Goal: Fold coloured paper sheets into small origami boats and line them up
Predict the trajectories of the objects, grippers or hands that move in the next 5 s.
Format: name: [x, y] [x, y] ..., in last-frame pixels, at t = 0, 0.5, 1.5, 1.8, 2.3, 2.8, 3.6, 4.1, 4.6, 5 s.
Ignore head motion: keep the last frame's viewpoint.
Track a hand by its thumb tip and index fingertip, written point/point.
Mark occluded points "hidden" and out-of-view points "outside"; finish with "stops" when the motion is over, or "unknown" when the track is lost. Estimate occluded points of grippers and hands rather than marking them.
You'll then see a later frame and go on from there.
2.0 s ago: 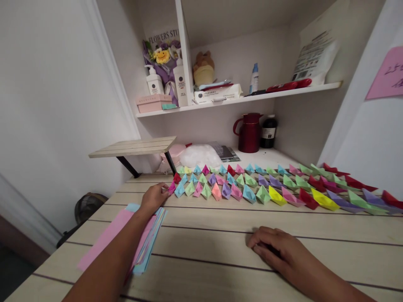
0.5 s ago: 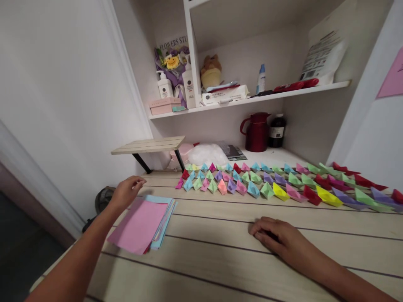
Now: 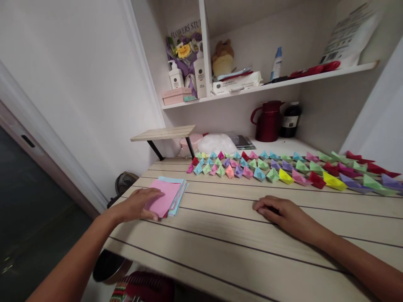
pink paper sheet: [161, 197] [161, 197] [157, 195] [157, 188] [165, 193] [166, 193] [165, 193] [161, 189] stops
left hand: [157, 220]/[164, 196] [159, 217]/[165, 197] [172, 215]/[172, 189] [152, 186]/[157, 187] [165, 193]/[170, 195] [178, 189]/[176, 191] [176, 192]/[172, 180] [180, 196]/[176, 180] [173, 192]/[174, 183] [169, 189]/[164, 191]

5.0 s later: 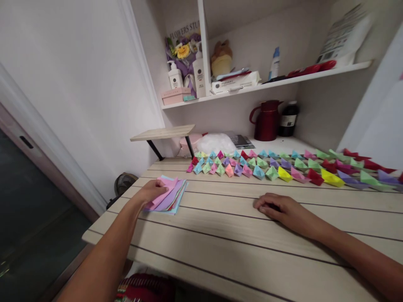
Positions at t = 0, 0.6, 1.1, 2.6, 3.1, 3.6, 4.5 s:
pink paper sheet: [162, 190] [224, 169] [284, 207] [273, 195] [271, 198] [274, 206] [262, 194]
left hand: [169, 189]/[165, 190] [216, 163]/[215, 156] [274, 196]/[276, 192] unknown
right hand: [261, 210]/[257, 211] [268, 199]/[261, 183] [288, 176]/[275, 181] [287, 188]/[272, 182] [282, 196]/[271, 176] [280, 195]/[271, 177] [282, 195]/[269, 182]

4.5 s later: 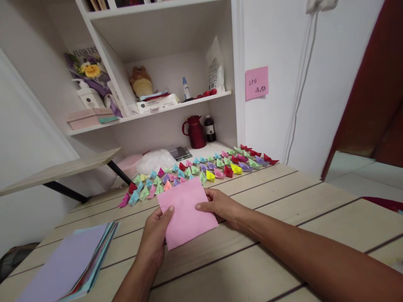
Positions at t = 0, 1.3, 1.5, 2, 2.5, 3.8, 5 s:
pink paper sheet: [186, 212] [186, 211] [188, 211] [186, 204] [187, 205] [189, 197] [183, 205]
left hand: [176, 207]/[177, 202] [185, 211]/[179, 198] [189, 213]/[181, 197] [180, 208]/[175, 198] [178, 208]/[174, 209] [187, 212]/[191, 227] [179, 209]/[183, 203]
right hand: [195, 209]/[191, 196] [200, 205]/[196, 196] [200, 207]/[194, 197] [201, 204]/[195, 191] [201, 193]/[202, 192] [202, 189]/[200, 188] [197, 205]/[193, 210]

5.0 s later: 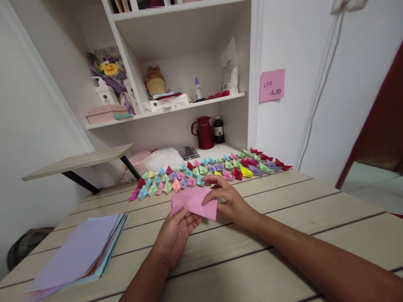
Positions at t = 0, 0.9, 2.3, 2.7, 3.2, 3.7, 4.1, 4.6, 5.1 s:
pink paper sheet: [194, 202] [194, 200] [205, 207] [205, 204] [214, 219] [213, 219] [200, 212] [196, 205] [196, 206]
left hand: [190, 206]/[194, 201] [190, 202]/[196, 201] [199, 209]/[194, 211] [194, 205]/[189, 207] [190, 201]/[214, 215] [198, 206]/[208, 208] [191, 204]/[196, 200] [192, 206]/[196, 202] [205, 213]/[204, 209]
right hand: [208, 204]/[204, 207] [205, 207]/[213, 201] [205, 219]/[200, 205] [204, 212]/[204, 208] [206, 211]/[204, 216] [205, 218]/[207, 219] [205, 215]/[197, 205] [204, 207]/[211, 206] [206, 205]/[211, 202]

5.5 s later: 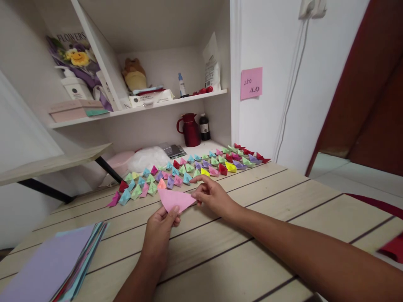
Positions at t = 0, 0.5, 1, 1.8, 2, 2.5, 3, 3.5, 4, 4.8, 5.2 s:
pink paper sheet: [176, 200] [192, 210] [193, 207] [180, 203] [183, 203] [188, 206] [193, 208] [199, 227] [203, 226] [207, 223] [212, 228]
left hand: [181, 207]/[182, 208] [199, 220]/[194, 220] [185, 206]/[182, 217] [175, 203]/[172, 213] [176, 203]/[173, 215] [179, 204]/[177, 215] [181, 206]/[179, 215] [192, 212]/[189, 217] [197, 219]/[192, 217] [195, 226]/[198, 219] [197, 225]/[207, 222]
right hand: [191, 195]/[190, 184] [191, 216]/[184, 193] [189, 206]/[188, 201] [196, 187]/[189, 200] [195, 189]/[187, 190] [195, 193]/[190, 188] [195, 205]/[190, 186] [194, 219]/[190, 200] [198, 219]/[196, 212] [203, 220]/[200, 213] [214, 219]/[203, 209]

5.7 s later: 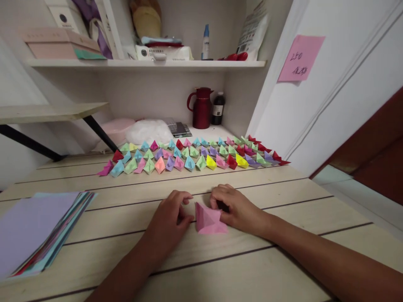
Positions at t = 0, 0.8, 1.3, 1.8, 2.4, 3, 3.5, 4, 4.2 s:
pink paper sheet: [208, 220] [209, 221] [210, 215] [206, 220] [207, 207] [208, 208] [206, 212] [205, 214] [210, 212]
left hand: [189, 218]/[195, 200] [181, 215]/[202, 200] [184, 210]/[196, 196] [188, 214]/[200, 204] [190, 224]/[212, 219] [192, 218]/[207, 208] [189, 219]/[201, 212] [191, 221]/[200, 218] [192, 224]/[204, 221]
right hand: [219, 213]/[216, 212] [221, 213]/[217, 210] [219, 211]/[210, 203] [217, 211]/[205, 209] [216, 204]/[218, 204] [210, 206]/[217, 210] [212, 209]/[218, 215] [214, 211]/[221, 214] [217, 208]/[213, 199]

